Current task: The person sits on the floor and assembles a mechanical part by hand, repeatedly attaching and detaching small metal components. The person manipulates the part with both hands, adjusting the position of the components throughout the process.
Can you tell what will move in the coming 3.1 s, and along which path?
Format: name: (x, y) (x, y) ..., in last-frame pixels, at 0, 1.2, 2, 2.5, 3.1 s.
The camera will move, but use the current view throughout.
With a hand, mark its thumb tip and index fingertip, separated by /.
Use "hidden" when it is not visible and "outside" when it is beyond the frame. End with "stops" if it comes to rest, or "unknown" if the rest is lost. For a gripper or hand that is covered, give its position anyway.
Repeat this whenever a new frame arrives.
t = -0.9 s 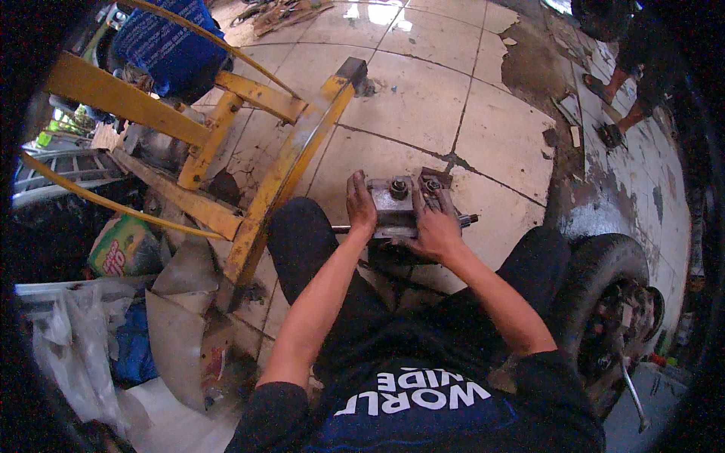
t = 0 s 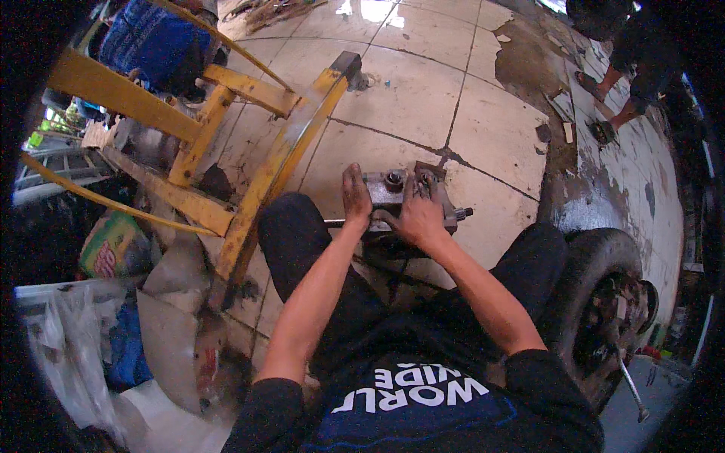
right hand: (380, 211)/(415, 167) (416, 194)/(447, 175) (418, 199)/(450, 169) (439, 180)/(440, 163) (426, 176)/(443, 164)

